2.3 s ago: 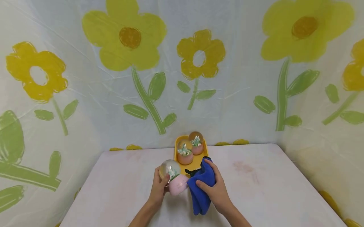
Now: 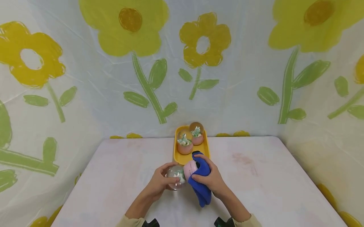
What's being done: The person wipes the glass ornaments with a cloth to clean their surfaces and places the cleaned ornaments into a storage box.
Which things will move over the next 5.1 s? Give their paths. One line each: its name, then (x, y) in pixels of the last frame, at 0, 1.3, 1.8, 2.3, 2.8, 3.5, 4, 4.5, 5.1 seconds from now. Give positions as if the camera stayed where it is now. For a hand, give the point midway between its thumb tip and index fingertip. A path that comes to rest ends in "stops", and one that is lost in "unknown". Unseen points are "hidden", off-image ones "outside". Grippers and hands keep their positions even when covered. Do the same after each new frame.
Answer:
blue cleaning cloth: (201, 178) (200, 182) (201, 180) (198, 179) (201, 186) (201, 184) (196, 175) (199, 185) (195, 175)
left hand: (185, 172) (187, 168) (187, 165) (188, 168) (189, 172) (188, 167) (185, 164) (189, 173) (184, 164)
right hand: (199, 166) (198, 166) (200, 167) (196, 169) (200, 167) (199, 165) (192, 171) (197, 164) (191, 172)

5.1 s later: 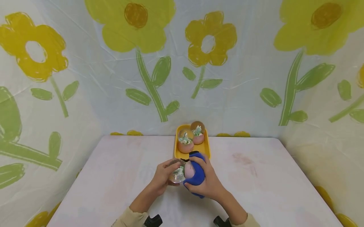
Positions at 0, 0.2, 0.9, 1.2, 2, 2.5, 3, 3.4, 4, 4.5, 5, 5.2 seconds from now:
blue cleaning cloth: (197, 174) (200, 176) (200, 175) (202, 177) (201, 178) (199, 181) (200, 181) (199, 181) (199, 176) (197, 176) (201, 180) (201, 179)
left hand: (186, 162) (188, 166) (188, 161) (191, 169) (188, 165) (186, 165) (189, 166) (188, 164) (188, 166) (187, 163) (191, 168) (190, 164)
right hand: (193, 171) (197, 165) (197, 167) (200, 162) (197, 165) (195, 167) (197, 165) (197, 165) (197, 166) (194, 173) (201, 163) (199, 166)

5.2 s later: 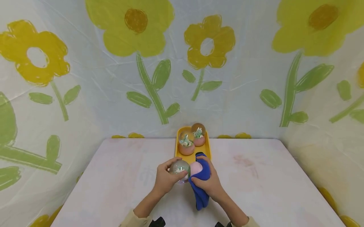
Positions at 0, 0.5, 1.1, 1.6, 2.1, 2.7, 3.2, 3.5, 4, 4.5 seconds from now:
glass snow globe with pink base: (185, 170) (184, 174) (187, 173) (188, 173) (191, 159) (197, 149) (197, 151) (197, 151) stops
blue cleaning cloth: (201, 180) (200, 180) (202, 188) (202, 187) (229, 179) (242, 183) (241, 181) (240, 181) (241, 182) (243, 183)
left hand: (190, 166) (190, 166) (190, 169) (191, 168) (197, 153) (205, 143) (205, 145) stops
right hand: (200, 167) (197, 171) (204, 165) (207, 163) (235, 161) (247, 163) (242, 162) (240, 163) unknown

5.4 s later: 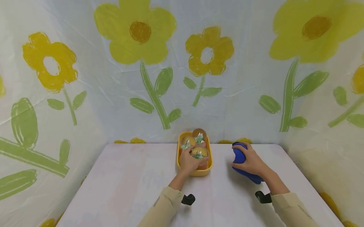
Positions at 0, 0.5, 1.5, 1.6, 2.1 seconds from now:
left hand: (207, 151) (198, 155) (163, 160) (160, 160) (159, 162)

